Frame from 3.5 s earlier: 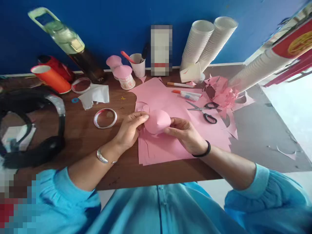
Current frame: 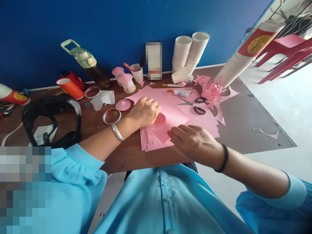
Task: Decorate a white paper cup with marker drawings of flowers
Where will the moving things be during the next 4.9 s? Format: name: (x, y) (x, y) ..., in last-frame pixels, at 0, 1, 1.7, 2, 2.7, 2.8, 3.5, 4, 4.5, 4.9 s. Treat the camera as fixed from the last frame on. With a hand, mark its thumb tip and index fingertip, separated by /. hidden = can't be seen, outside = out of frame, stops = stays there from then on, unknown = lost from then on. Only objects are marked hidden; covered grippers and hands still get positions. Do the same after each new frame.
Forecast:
white paper cup: (180, 75) (181, 74) (154, 109) (154, 112) (153, 115) (153, 116) (155, 116) (156, 123) stops
white marker with red end: (179, 92) (179, 92) (179, 92) (179, 92) (179, 92) (179, 92) (179, 91) (158, 101) (160, 104) (166, 97)
red marker cap: (170, 91) (170, 91) (170, 91) (170, 91) (170, 91) (170, 91) (170, 91) (148, 99) (147, 106) (148, 102)
left hand: (155, 111)/(154, 114) (164, 133)/(167, 120) (158, 106)/(153, 97) (164, 120)/(159, 97) (156, 123)/(158, 108) (157, 125)/(158, 108) (157, 128)/(158, 103) (148, 101)/(147, 96) (154, 103)/(153, 106) (150, 102)/(151, 101)
right hand: (176, 136)/(173, 139) (184, 77)/(189, 71) (157, 112)/(163, 119) (172, 117)/(168, 115) (163, 133)/(157, 129) (165, 132)/(161, 131) (187, 91)/(186, 93) (164, 101)/(167, 104) (166, 99)/(166, 102) (174, 92)/(175, 97)

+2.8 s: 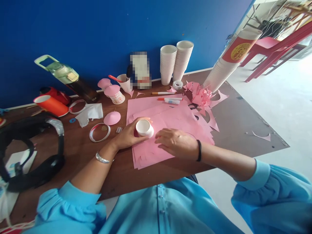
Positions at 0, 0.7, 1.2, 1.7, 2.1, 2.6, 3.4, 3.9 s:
white paper cup: (144, 128) (146, 129) (148, 136) (148, 136) (148, 136) (148, 136) (148, 136) (150, 125)
white marker with red end: (170, 99) (170, 98) (148, 113) (150, 115) (155, 108) (161, 107) (161, 103) (163, 102)
red marker cap: (161, 99) (161, 99) (137, 111) (137, 118) (138, 114) (138, 118) hidden hidden
left hand: (149, 138)/(150, 120) (149, 143)/(149, 115) (136, 115)/(136, 107) (143, 116)/(143, 118) (140, 115)/(141, 113) (141, 119)/(142, 104) (136, 124)/(142, 113) (151, 127)/(154, 117)
right hand: (158, 146)/(154, 145) (178, 98)/(177, 99) (153, 114)/(158, 115) (155, 111)/(157, 113) (163, 104)/(165, 107) (167, 97)/(166, 102) (167, 95)/(167, 100) (166, 103)/(167, 101)

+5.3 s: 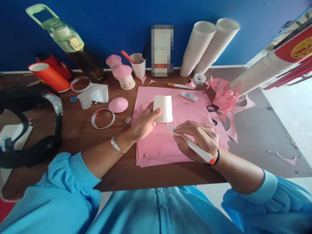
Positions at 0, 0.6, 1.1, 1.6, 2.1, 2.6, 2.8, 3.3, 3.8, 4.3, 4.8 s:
white paper cup: (163, 109) (163, 110) (164, 112) (156, 105) (157, 106) (159, 109) (160, 109) (161, 111) stops
white marker with red end: (191, 145) (190, 143) (184, 129) (184, 127) (183, 140) (188, 142) (186, 144) (184, 144) stops
left hand: (162, 107)/(167, 105) (163, 110)/(167, 108) (163, 111)/(170, 107) (157, 106)/(161, 99) (156, 105)/(163, 100) (159, 107)/(164, 103) (160, 108)/(163, 104) (161, 111)/(165, 105) (162, 111)/(165, 105) stops
right hand: (173, 135)/(173, 138) (175, 132)/(174, 133) (171, 126)/(171, 123) (171, 127)/(172, 123) (174, 141)/(172, 137) (176, 134)/(174, 132) (175, 135)/(172, 136) (174, 136)/(171, 137) (173, 135)/(170, 135) stops

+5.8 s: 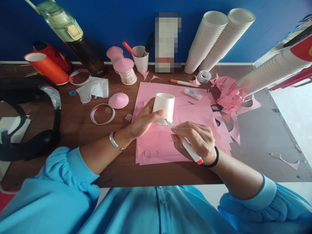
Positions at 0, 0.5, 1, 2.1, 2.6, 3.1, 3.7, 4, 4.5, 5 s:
white marker with red end: (184, 142) (183, 145) (189, 143) (188, 142) (188, 142) (187, 145) (193, 147) (189, 145) stops
left hand: (165, 111)/(167, 104) (164, 110)/(167, 103) (160, 106)/(167, 102) (160, 107)/(169, 106) (160, 107)/(170, 105) (161, 106)/(171, 102) (161, 105)/(168, 103) stops
right hand: (175, 133)/(172, 134) (172, 135)/(171, 138) (179, 133)/(176, 136) (178, 131)/(175, 134) (178, 131)/(176, 134) (177, 132)/(175, 138) (181, 134)/(178, 138) (178, 133)/(175, 137) stops

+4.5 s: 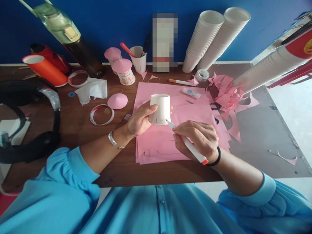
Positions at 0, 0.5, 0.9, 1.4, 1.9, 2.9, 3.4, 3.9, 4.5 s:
white marker with red end: (187, 142) (187, 142) (187, 144) (186, 147) (188, 146) (188, 144) (187, 147) (191, 147) (188, 145)
left hand: (157, 104)/(168, 106) (157, 104)/(168, 106) (157, 104)/(170, 105) (161, 114)/(167, 106) (157, 106)/(168, 104) stops

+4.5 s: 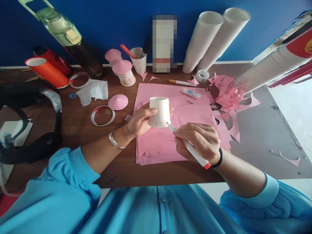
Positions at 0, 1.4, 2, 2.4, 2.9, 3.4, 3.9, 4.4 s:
white marker with red end: (188, 146) (190, 152) (188, 147) (188, 147) (187, 147) (186, 149) (189, 151) (188, 151)
left hand: (156, 108)/(168, 105) (160, 112)/(168, 105) (157, 109)/(169, 104) (157, 109)/(170, 106) (158, 110)/(171, 106) (158, 110)/(171, 103) (157, 109)/(168, 100) (158, 108)/(169, 98)
right hand: (177, 134)/(174, 138) (177, 138)/(174, 144) (177, 134)/(175, 139) (176, 136)/(174, 139) (175, 136)/(174, 139) (175, 137)/(172, 142) stops

